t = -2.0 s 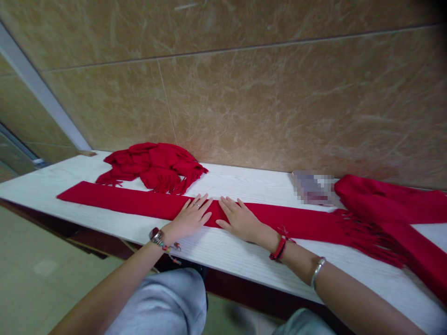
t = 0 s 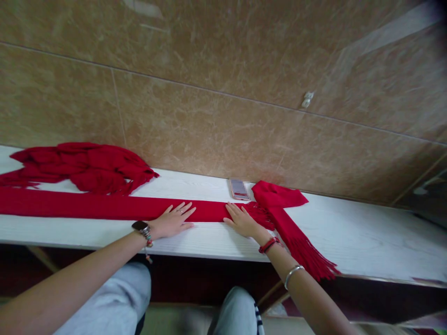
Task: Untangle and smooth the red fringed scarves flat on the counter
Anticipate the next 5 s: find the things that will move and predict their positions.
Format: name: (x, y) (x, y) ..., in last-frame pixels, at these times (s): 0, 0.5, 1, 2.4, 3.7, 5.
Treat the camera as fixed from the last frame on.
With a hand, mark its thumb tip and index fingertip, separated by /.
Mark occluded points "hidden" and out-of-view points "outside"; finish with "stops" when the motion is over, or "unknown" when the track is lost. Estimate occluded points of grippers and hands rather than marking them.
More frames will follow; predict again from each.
long folded red fringed scarf: (115, 207) (115, 207) (115, 207) (139, 199) (133, 198) (128, 195)
left hand: (194, 224)/(196, 210) (178, 215)/(177, 204) (190, 211)/(188, 200) (201, 219)/(205, 214) unknown
right hand: (224, 221)/(225, 207) (228, 221)/(231, 207) (218, 207)/(215, 198) (242, 221)/(236, 212) (246, 209)/(239, 206) (241, 212)/(234, 200)

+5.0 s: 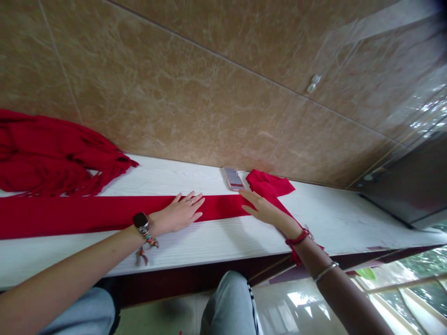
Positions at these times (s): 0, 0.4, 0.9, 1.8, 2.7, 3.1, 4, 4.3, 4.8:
long folded red fringed scarf: (112, 213) (112, 213) (112, 213) (112, 213) (85, 215) (87, 216) (176, 207) (181, 206) (177, 207)
right hand: (242, 206)/(235, 194) (234, 211)/(228, 206) (222, 207)/(221, 194) (229, 203)/(227, 196) (238, 200)/(235, 199) (242, 200)/(238, 198) (286, 175)/(284, 177) (282, 188)/(281, 189) unknown

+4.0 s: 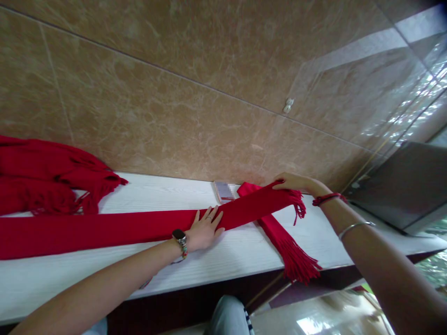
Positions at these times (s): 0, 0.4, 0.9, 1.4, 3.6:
long folded red fringed scarf: (161, 226) (169, 224) (165, 226) (160, 228) (200, 227)
left hand: (224, 229)/(223, 214) (232, 233)/(231, 220) (220, 239)/(223, 224) (152, 249)/(161, 228) (47, 178)/(45, 159)
right hand: (273, 188)/(272, 190) (273, 201)/(272, 202) unknown

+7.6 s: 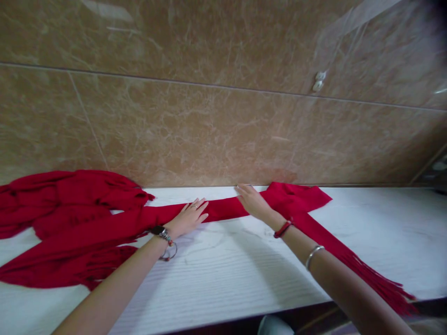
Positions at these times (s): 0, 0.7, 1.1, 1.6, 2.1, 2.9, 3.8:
left hand: (207, 216)/(209, 205) (199, 219)/(203, 208) (201, 216)/(202, 206) (208, 221)/(212, 212) (212, 225)/(218, 215) (197, 224)/(198, 212) unknown
right hand: (240, 196)/(235, 190) (261, 202)/(259, 197) (245, 199)/(244, 188) (233, 211)/(231, 202) (227, 216)/(224, 205) (215, 231)/(207, 217) (179, 239)/(174, 217)

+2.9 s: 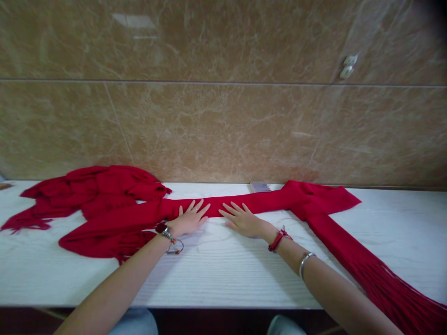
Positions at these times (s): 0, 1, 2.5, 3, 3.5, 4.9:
right hand: (225, 224)/(219, 211) (192, 229)/(188, 209) (162, 226)/(159, 212) (159, 229)/(157, 218) (158, 230)/(162, 214) (159, 227)/(170, 211)

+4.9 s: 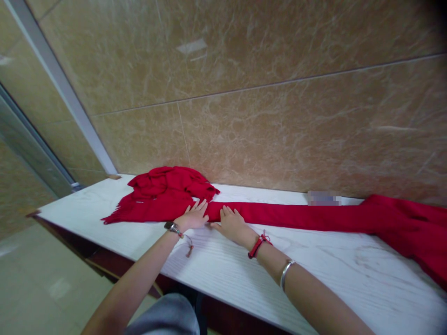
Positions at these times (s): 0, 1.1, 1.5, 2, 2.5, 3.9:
left hand: (208, 216)/(209, 203) (219, 210)/(219, 202) (263, 212)/(261, 200) (268, 215)/(266, 204) stops
right hand: (212, 222)/(221, 209) (282, 216)/(284, 206) (277, 218)/(271, 207) (280, 220)/(283, 205) (308, 212)/(305, 199) (341, 208)/(339, 199)

